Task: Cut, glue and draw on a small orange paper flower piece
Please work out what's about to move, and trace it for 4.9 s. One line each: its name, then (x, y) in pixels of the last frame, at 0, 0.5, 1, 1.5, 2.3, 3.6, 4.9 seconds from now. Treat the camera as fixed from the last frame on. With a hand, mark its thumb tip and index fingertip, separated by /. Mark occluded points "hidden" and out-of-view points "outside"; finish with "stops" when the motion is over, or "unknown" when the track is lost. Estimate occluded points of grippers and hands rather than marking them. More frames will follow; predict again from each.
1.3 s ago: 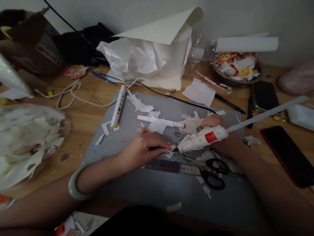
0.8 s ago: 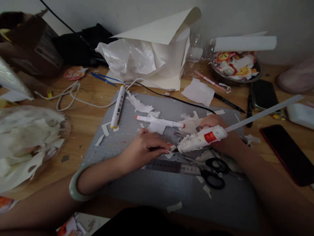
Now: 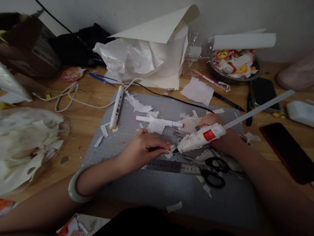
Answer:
white hot glue gun: (201, 138) (210, 131) (203, 85) (198, 89) stops
left hand: (170, 151)/(168, 152) (168, 152)/(169, 153) (170, 151)/(169, 153) (170, 152)/(170, 153) (169, 151)/(169, 153) (167, 151)/(170, 152) (168, 152)/(170, 145)
right hand: (198, 132)/(198, 129) (202, 130)/(204, 125) (197, 100)/(204, 91) (183, 135)/(184, 137) (179, 151)/(179, 155) (178, 155)/(174, 156) (175, 153)/(175, 150)

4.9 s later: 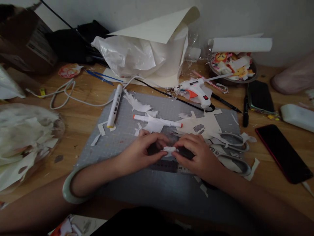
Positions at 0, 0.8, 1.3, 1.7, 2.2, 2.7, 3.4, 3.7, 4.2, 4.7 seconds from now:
small orange paper flower: (170, 150) (168, 144) (170, 151) (172, 153) (175, 158) (173, 158) stops
left hand: (166, 152)/(169, 145) (162, 148)/(165, 145) (162, 162)/(165, 171) (163, 152)/(164, 142) (170, 161)/(169, 157) (168, 155)/(168, 158) (166, 157)/(167, 159) (166, 156)/(167, 159) (165, 156)/(165, 160) (164, 156)/(164, 159)
right hand: (174, 153)/(174, 150) (174, 154)/(175, 144) (175, 149)/(177, 156) stops

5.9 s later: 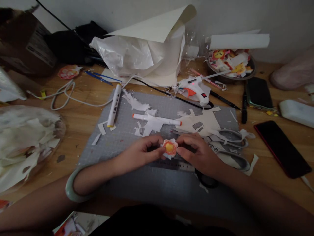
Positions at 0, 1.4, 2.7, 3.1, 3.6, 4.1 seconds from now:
small orange paper flower: (170, 148) (171, 147) (169, 154) (170, 151) (171, 154) (170, 155)
black pen: (225, 100) (225, 100) (225, 100) (226, 99) (286, 74) (222, 143)
left hand: (168, 149)/(166, 154) (166, 146)/(166, 140) (169, 149)/(167, 146) (169, 156)/(169, 147) (167, 160)/(170, 151) (168, 162)/(169, 154)
right hand: (175, 147)/(175, 150) (174, 151)/(177, 153) (236, 109)/(235, 114) (232, 106)/(225, 102) (252, 95)/(255, 93) (192, 149)/(192, 147)

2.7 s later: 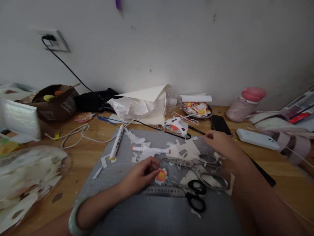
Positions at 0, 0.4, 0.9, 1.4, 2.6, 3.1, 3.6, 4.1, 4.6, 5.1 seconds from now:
black pen: (198, 130) (198, 130) (219, 115) (196, 160) (193, 177) (187, 185) (188, 180) stops
left hand: (160, 170)/(159, 169) (161, 178)/(161, 171) (160, 184)/(162, 175) (161, 185)/(161, 178) (156, 184)/(158, 177) (160, 188)/(160, 179) stops
right hand: (203, 136)/(204, 140) (203, 134)/(199, 132) (210, 126)/(212, 126) (177, 167)/(177, 165) (175, 175)/(169, 170) (173, 186)/(169, 182) (169, 182)/(165, 180) stops

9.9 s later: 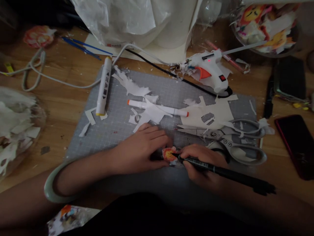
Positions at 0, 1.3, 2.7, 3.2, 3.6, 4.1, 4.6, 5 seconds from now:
black pen: (223, 172) (224, 172) (220, 176) (220, 177) (220, 176) (221, 176) (225, 171) (223, 172)

